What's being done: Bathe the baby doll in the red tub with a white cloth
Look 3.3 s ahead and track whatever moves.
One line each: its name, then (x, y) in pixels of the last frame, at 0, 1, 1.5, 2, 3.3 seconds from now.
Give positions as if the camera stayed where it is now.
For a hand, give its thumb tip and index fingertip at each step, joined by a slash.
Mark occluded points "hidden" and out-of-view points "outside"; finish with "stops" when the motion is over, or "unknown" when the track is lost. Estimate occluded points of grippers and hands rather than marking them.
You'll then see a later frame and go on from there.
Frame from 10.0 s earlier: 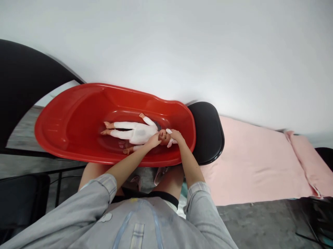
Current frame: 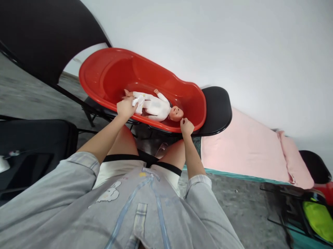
white cloth: (138, 104) (142, 103) (142, 104) (144, 104) (143, 111)
left hand: (137, 103)/(133, 100) (140, 103)/(138, 101) (141, 104)/(139, 102) (143, 105)/(141, 104) (141, 111)/(140, 111)
right hand: (184, 119)/(183, 122) (185, 120)/(186, 124) (185, 121)/(186, 125) (186, 122)/(187, 126) (186, 125)/(185, 129)

